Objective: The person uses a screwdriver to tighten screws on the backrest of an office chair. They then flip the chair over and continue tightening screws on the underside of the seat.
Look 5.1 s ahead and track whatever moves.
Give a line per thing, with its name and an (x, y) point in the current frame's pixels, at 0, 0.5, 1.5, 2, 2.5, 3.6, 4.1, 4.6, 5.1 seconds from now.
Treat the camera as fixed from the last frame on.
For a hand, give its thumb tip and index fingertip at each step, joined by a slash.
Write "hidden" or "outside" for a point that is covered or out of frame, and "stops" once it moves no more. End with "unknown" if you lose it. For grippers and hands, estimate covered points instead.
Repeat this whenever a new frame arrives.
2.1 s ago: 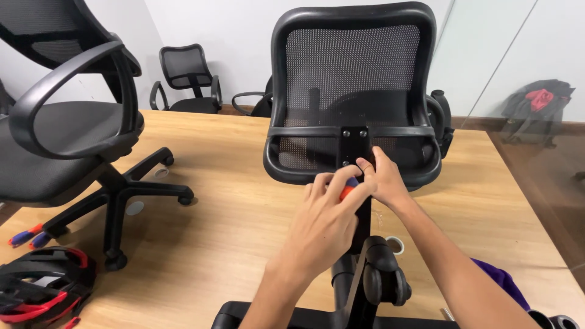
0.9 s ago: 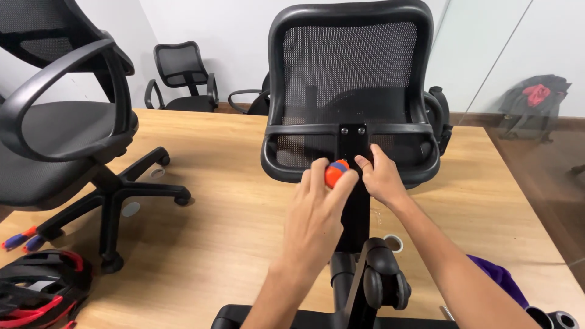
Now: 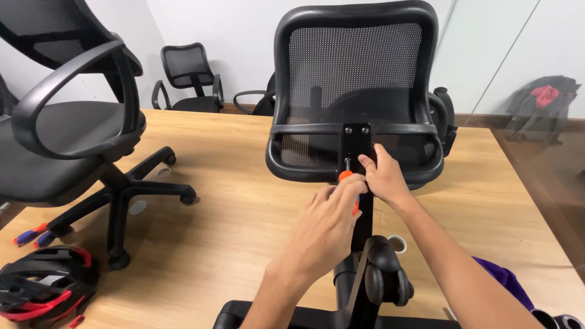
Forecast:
orange and blue screwdriver: (348, 184) (328, 176) (347, 181) (332, 179) (333, 182) (324, 174) (329, 175) (334, 184) (317, 205)
partly assembled black mesh-back chair: (356, 111) (350, 112) (352, 112) (351, 113) (353, 113) (352, 113) (351, 114) (352, 112) (354, 129)
left hand: (359, 215)/(363, 188) (332, 193)/(333, 177) (338, 205)/(361, 182) (355, 185)/(352, 172) (351, 185)/(328, 184) (334, 181)/(325, 173) (349, 181)/(322, 164) (348, 202)/(335, 193) (329, 215)/(303, 208)
right hand: (362, 155)/(376, 145) (357, 157)/(373, 145) (359, 156)/(375, 146) (358, 158)/(374, 147) (360, 157)/(374, 146) (358, 159)/(373, 148) (359, 160)/(373, 148) (357, 162)/(370, 151) (366, 184)/(365, 182)

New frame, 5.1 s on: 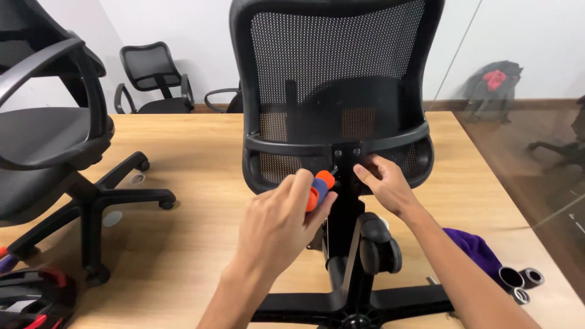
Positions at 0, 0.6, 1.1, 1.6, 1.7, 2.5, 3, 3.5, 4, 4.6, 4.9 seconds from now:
orange and blue screwdriver: (319, 188) (317, 228) (568, 279) outside outside outside outside (573, 248) (390, 196) (369, 182) (380, 188)
partly assembled black mesh-back chair: (337, 117) (333, 140) (344, 139) stops
small black screw: hidden hidden outside hidden hidden hidden hidden (471, 214) hidden hidden hidden
left hand: (332, 196)/(306, 192) (334, 228)/(303, 226) outside/(562, 267) outside outside outside outside (450, 187)/(457, 180) (374, 190)/(378, 175) (384, 185)/(388, 179) (394, 196)/(397, 181)
right hand: (357, 167)/(355, 166) (362, 210)/(359, 197) (520, 261)/(510, 225) outside outside outside outside (514, 230)/(532, 214) (384, 225)/(378, 174) (399, 210)/(376, 165) (394, 184)/(385, 165)

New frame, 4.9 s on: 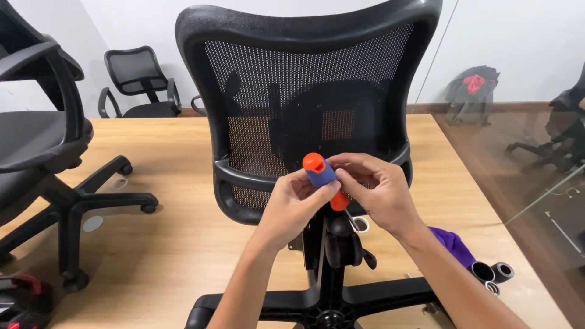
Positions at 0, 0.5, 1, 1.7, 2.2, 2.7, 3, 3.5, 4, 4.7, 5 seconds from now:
orange and blue screwdriver: (324, 179) (321, 182) (314, 160) (304, 128) (276, 129) (302, 134) (312, 137) (325, 148) (347, 158) (348, 175) (339, 173)
partly assembled black mesh-back chair: (312, 128) (312, 128) (312, 128) (314, 105) stops
small black screw: hidden hidden (360, 182) (340, 169) (326, 160) (327, 157) hidden hidden hidden hidden hidden
left hand: (335, 185)/(341, 172) (328, 184)/(331, 165) (315, 150)/(323, 150) (299, 116)/(309, 120) (277, 124)/(272, 109) (313, 140)/(303, 122) (324, 150)/(316, 126) (330, 158)/(329, 131) (330, 176)/(372, 161) (328, 182)/(354, 166) (359, 196)/(360, 177)
right hand: (339, 176)/(331, 158) (336, 181)/(334, 166) (367, 189)/(364, 183) (335, 178)/(335, 171) (328, 165)/(328, 155) (328, 166)/(330, 153) (328, 166)/(331, 152) (330, 168)/(332, 153) (329, 165)/(334, 159) (330, 167)/(332, 164) (327, 162)/(335, 148)

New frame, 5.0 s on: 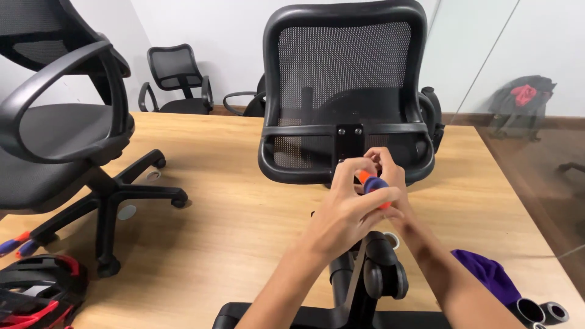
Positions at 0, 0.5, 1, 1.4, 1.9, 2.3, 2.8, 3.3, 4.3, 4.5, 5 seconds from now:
orange and blue screwdriver: (374, 187) (368, 176) (370, 170) (381, 169) (380, 160) (379, 160) (387, 163) (384, 152) (388, 160) (382, 140) (360, 134)
left hand: (394, 213)/(397, 194) (388, 202)/(393, 192) (393, 196)/(389, 173) (371, 176)/(400, 157) (393, 172)/(403, 151) (393, 167)/(400, 155) (391, 166)/(402, 160) (386, 170)/(405, 162) (410, 168)/(412, 155) (389, 155)/(407, 143) (367, 164)/(399, 162)
right hand: (357, 172)/(368, 157) (353, 176)/(368, 155) (351, 176)/(365, 155) (354, 173)/(363, 149) (356, 170)/(360, 161) (361, 170)/(363, 164) (362, 173)/(362, 170) (360, 168)/(361, 162) (360, 171)/(365, 154) (357, 165)/(368, 146) (358, 164)/(364, 148)

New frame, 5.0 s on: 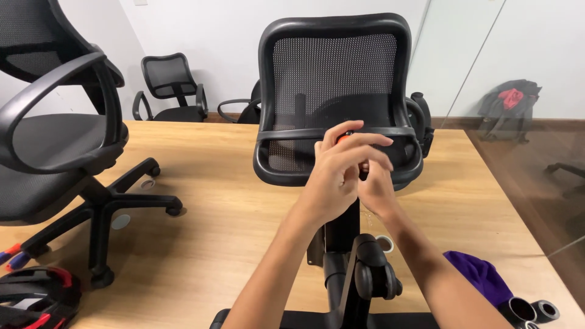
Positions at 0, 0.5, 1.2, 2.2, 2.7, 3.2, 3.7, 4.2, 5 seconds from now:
orange and blue screwdriver: (345, 139) (345, 150) (368, 161) (364, 155) (362, 151) (360, 153) (354, 153) (356, 149) (359, 150)
left hand: (353, 167)/(383, 165) (367, 148)/(341, 137) (382, 172)/(384, 160) (365, 161)/(375, 142) (368, 161)/(374, 136) (368, 163)/(374, 152) (375, 163)/(356, 129) (358, 162)/(371, 146) (375, 157)/(372, 134)

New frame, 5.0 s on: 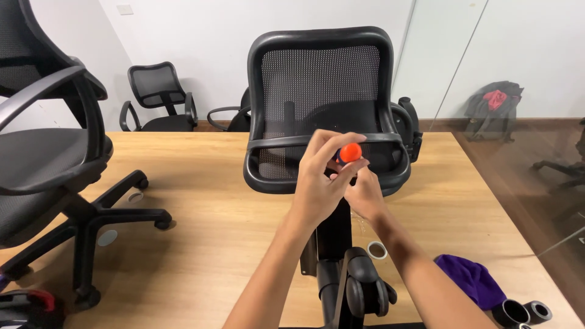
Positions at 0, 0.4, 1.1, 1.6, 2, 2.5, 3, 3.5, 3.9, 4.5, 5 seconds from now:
orange and blue screwdriver: (349, 154) (349, 149) (358, 153) (364, 156) (357, 156) (357, 159) (336, 153) (357, 153) (348, 138) (352, 134) (344, 134)
left hand: (365, 161)/(361, 139) (368, 166)/(372, 146) (374, 168)/(380, 148) (352, 167)/(375, 137) (360, 169)/(370, 153) (355, 165)/(371, 154) (355, 158)/(352, 143) (354, 166)/(364, 135) (346, 152)/(355, 127) (346, 140)/(360, 121) (358, 140)/(342, 122)
right hand: (334, 177)/(341, 159) (335, 180)/(345, 162) (334, 179)/(340, 162) (337, 179)/(347, 160) (336, 179)/(342, 175) (335, 175)/(340, 159) (338, 174)/(348, 152) (336, 179)/(343, 171) (333, 165)/(337, 155) (333, 169)/(339, 150) (336, 168)/(341, 145)

